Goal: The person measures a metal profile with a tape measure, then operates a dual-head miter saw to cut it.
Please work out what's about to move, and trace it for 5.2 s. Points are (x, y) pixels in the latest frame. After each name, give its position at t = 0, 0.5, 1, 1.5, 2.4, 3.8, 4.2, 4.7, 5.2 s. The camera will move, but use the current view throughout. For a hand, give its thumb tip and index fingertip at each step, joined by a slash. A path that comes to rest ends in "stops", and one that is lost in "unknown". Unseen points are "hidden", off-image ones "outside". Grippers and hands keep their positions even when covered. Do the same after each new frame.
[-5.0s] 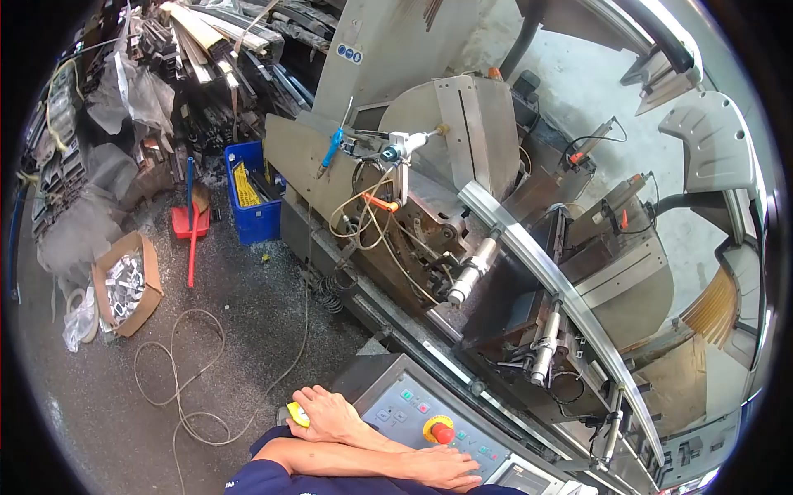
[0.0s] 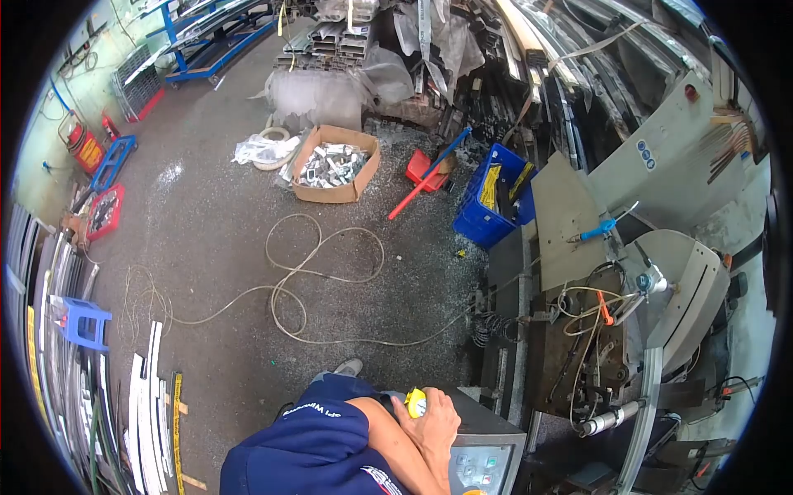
yellow tape measure: (415, 402) (422, 402) (430, 395) (427, 399) hidden hidden hidden (270, 228) (233, 216)
right hand: (397, 400)/(425, 395) (413, 400)/(429, 395) (417, 386)/(441, 390) (418, 395)/(431, 392) outside (196, 346)/(200, 359) (223, 273)/(229, 288) (251, 221)/(268, 229) (229, 202)/(230, 214)

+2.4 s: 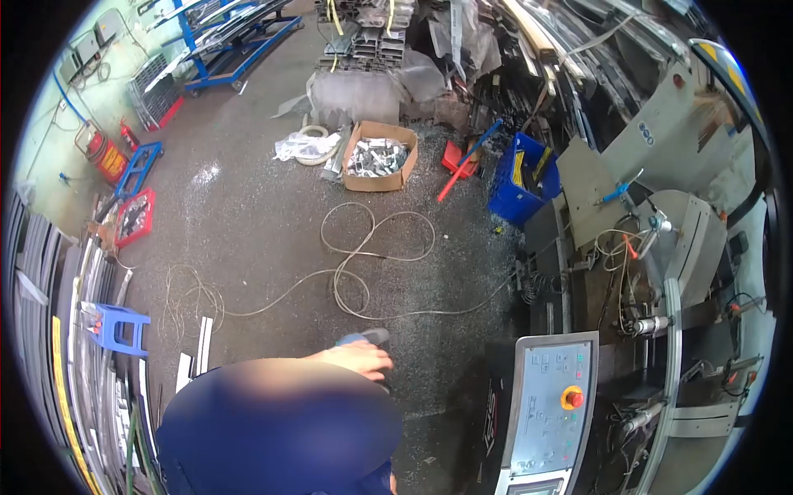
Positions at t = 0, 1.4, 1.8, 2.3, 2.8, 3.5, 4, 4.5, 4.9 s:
yellow tape measure: hidden hidden hidden (390, 192) (358, 182) (368, 165) (371, 144) (383, 171) (391, 227)
left hand: (379, 379)/(387, 366) (225, 263)/(230, 269) (256, 214)/(258, 217) (288, 147)/(283, 156) (277, 136)/(267, 148) (284, 140)/(280, 149) (297, 128)/(290, 130) (304, 106)/(306, 112) (286, 102)/(288, 110)
right hand: (384, 462)/(376, 467) (321, 301)/(321, 316) (349, 230)/(350, 246) (372, 186)/(384, 195) (350, 171)/(346, 183) (363, 150)/(363, 166) (358, 139)/(369, 148) (372, 167)/(386, 174) (384, 215)/(388, 227)

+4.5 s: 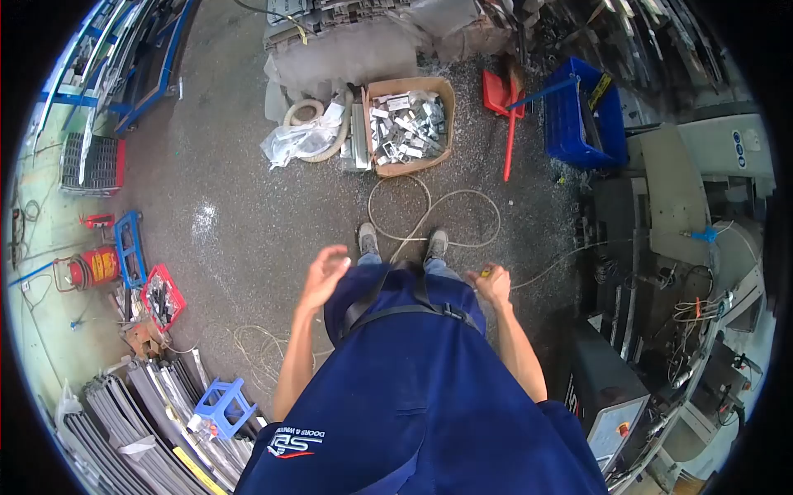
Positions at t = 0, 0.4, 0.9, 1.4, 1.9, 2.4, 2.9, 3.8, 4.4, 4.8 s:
yellow tape measure: (486, 273) (501, 326) (508, 325) (484, 281) (440, 209) (372, 165) (371, 183) (382, 175) (387, 173) (394, 177)
small aluminum profile offcut: hidden hidden hidden hidden hidden hidden hidden (390, 114) (383, 128) (361, 167)
left hand: (347, 262)/(347, 254) (354, 355)/(344, 320) (383, 281)/(369, 257) (387, 292)/(384, 272) (331, 250)/(329, 249) (323, 152)/(326, 152) (363, 162)/(360, 160) (386, 119)/(387, 112) (378, 121)/(376, 123) (355, 162)/(355, 163)
right hand: (471, 274)/(487, 270) (492, 315)/(495, 319) (501, 307)/(502, 310) (505, 282)/(503, 289) (466, 193)/(438, 189) (377, 150)/(380, 150) (361, 182)/(370, 175) (380, 167)/(379, 173) (393, 166)/(389, 172) (392, 174)/(394, 173)

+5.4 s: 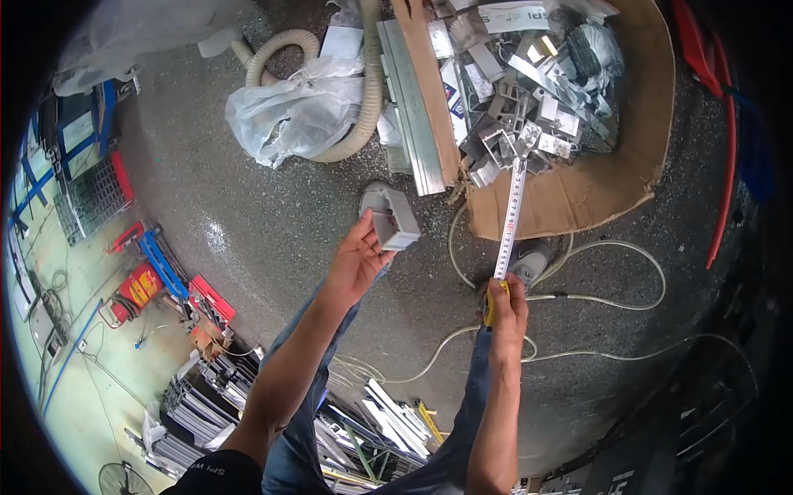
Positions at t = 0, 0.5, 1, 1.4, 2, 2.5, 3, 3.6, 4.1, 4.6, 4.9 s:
yellow tape measure: (493, 304) (498, 303) (497, 306) (501, 308) (500, 306) (500, 306) (501, 305) (512, 296) (517, 292) (514, 288) (510, 287)
small aluminum profile offcut: (394, 219) (408, 217) (390, 232) (397, 249) (400, 244) (399, 245) (398, 242) (416, 224) (411, 211) (398, 210) (399, 211)
left hand: (361, 212)/(385, 209) (383, 215)/(392, 202) (370, 212)/(392, 206) (387, 225)/(401, 220) (388, 223)/(409, 221) (386, 224)/(406, 222) (385, 221)/(404, 222) (401, 212)/(408, 204) (412, 217)/(399, 200) (412, 216)/(394, 194) (415, 215)/(398, 191)
right hand: (495, 282)/(496, 278) (488, 299)/(491, 287) (490, 310)/(497, 287) (494, 314)/(501, 292) (496, 311)/(502, 290) (490, 313)/(499, 289) (494, 313)/(503, 289) (504, 303)/(516, 279) (509, 294)/(520, 275) (506, 291)/(517, 271) (503, 290)/(513, 269)

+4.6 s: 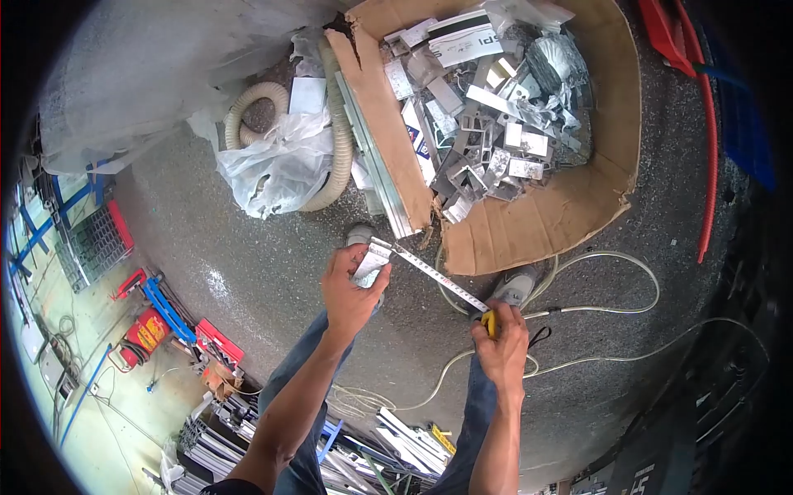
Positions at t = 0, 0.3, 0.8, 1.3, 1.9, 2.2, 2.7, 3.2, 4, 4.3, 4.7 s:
yellow tape measure: (489, 323) (485, 322) (496, 320) (486, 325) (516, 320) (511, 320) (437, 386) outside hidden hidden hidden
small aluminum profile offcut: (372, 262) (372, 263) (383, 259) (398, 265) (416, 224) (422, 71) hidden hidden hidden hidden hidden
left hand: (385, 267)/(365, 249) (387, 266)/(368, 246) (392, 272)/(375, 245) (400, 282)/(389, 255) (391, 267)/(405, 244) (400, 270)/(407, 252) (352, 386)/(342, 362) outside/(309, 480) outside outside outside
right hand: (481, 327)/(491, 305) (477, 326)/(487, 305) (484, 315)/(499, 302) (473, 318)/(485, 310) (517, 302)/(519, 298) (512, 302)/(514, 299) (444, 369)/(452, 361) outside outside outside outside

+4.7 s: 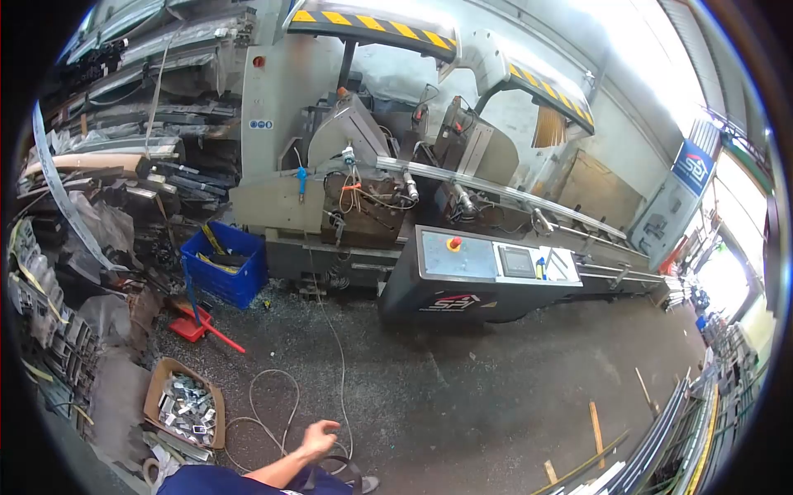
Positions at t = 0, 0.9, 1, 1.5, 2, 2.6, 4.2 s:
yellow tape measure: hidden (482, 431) (492, 414) (535, 277) (478, 272) (465, 273) (469, 279)
left hand: (330, 435)/(335, 424) (433, 278)/(419, 271) (436, 258)/(420, 251) (440, 257)/(431, 246) (481, 265)/(476, 267) (474, 270)/(460, 268) (400, 399)/(396, 402)
right hand: (398, 476)/(391, 481) (487, 424)/(484, 425) (498, 408)/(493, 409) (535, 271)/(534, 276) (488, 268)/(481, 263) (487, 244)/(481, 241) (440, 250)/(435, 236)

